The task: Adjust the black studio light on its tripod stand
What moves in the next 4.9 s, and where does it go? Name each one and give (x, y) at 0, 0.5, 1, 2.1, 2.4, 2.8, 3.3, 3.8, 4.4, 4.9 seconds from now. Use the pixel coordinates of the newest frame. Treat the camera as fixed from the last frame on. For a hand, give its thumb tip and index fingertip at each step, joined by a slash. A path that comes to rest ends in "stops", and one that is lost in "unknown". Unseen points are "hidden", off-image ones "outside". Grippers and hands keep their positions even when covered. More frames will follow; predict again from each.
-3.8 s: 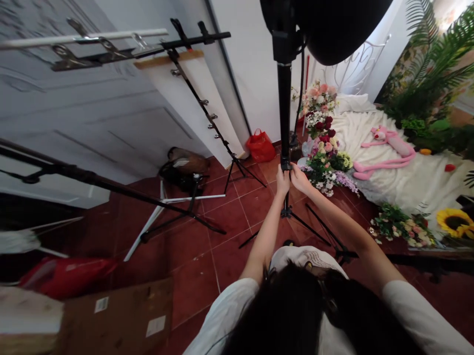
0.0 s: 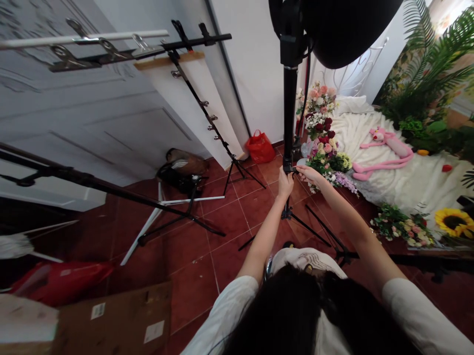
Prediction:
black studio light with reflector dish on tripod stand: (290, 99) (292, 99) (292, 96) (291, 65) (290, 68) (290, 69) (290, 68) (289, 68) (287, 70) (284, 69)

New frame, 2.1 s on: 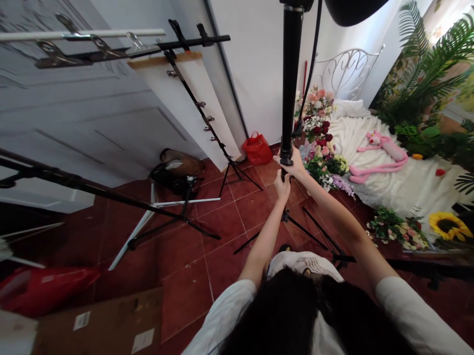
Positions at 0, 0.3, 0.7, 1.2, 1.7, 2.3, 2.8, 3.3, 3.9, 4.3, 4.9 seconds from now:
right hand: (271, 155)/(278, 152) (272, 159)/(279, 152) (294, 182)/(290, 174) (290, 173)/(286, 170) (291, 167)/(295, 168) (287, 170)/(289, 174) (295, 171)/(287, 168) (295, 176)/(287, 170) (294, 171)/(292, 173) (292, 175)/(293, 172) unknown

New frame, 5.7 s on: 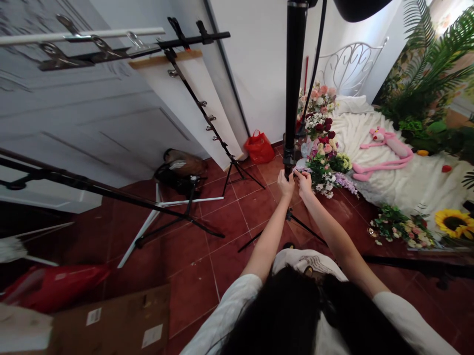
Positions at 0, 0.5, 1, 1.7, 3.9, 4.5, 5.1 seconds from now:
black studio light with reflector dish on tripod stand: (294, 67) (294, 67) (282, 73) (286, 157) stops
left hand: (290, 171)/(290, 173) (291, 171)/(290, 173) (290, 186)/(283, 182) (441, 260)/(439, 263) (453, 271)/(449, 266) (448, 272)/(445, 260) (451, 270)/(450, 261)
right hand: (295, 166)/(299, 168) (309, 185)/(312, 187) (382, 242)/(384, 243) (427, 290)/(425, 290) (443, 288)/(454, 293) (443, 254)/(462, 258) (465, 251)/outside

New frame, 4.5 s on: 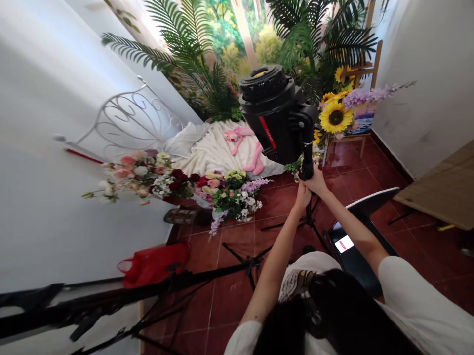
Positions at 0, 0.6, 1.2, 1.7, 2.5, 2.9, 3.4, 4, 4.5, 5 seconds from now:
black studio light with red label on tripod stand: (276, 118) (274, 98) (260, 72) (258, 71) (257, 72) (262, 72) stops
right hand: (298, 177)/(304, 168) (294, 169)/(301, 161) (291, 164)/(300, 151) (313, 200)/(316, 194) (312, 190)/(315, 201) (312, 190)/(317, 202) (312, 185)/(316, 201) (311, 190)/(318, 201) stops

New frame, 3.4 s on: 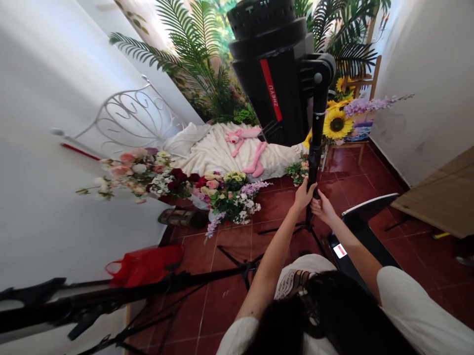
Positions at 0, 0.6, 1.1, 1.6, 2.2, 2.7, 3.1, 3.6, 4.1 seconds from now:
black studio light with red label on tripod stand: (276, 79) (277, 78) (274, 79) (276, 79) (273, 80) (271, 78) (276, 84) (283, 92) (283, 92)
left hand: (315, 184)/(313, 179) (315, 184)/(313, 179) (315, 184)/(313, 179) (316, 182)/(314, 183) (316, 182)/(314, 184) (315, 182)/(314, 183) (302, 199)/(305, 201) (231, 260)/(238, 262) (147, 297)/(153, 288)

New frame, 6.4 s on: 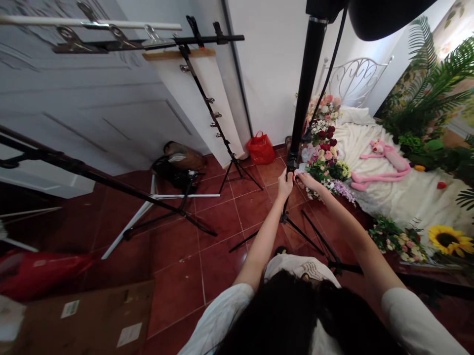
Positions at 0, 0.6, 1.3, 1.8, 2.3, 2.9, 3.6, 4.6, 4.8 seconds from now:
black studio light with reflector dish on tripod stand: (307, 77) (306, 77) (307, 77) (307, 73) (299, 115) (297, 107) stops
left hand: (290, 171)/(293, 176) (290, 172)/(293, 176) (291, 171)/(294, 176) (290, 169)/(293, 171) (279, 169)/(289, 173) (279, 173)/(286, 178) stops

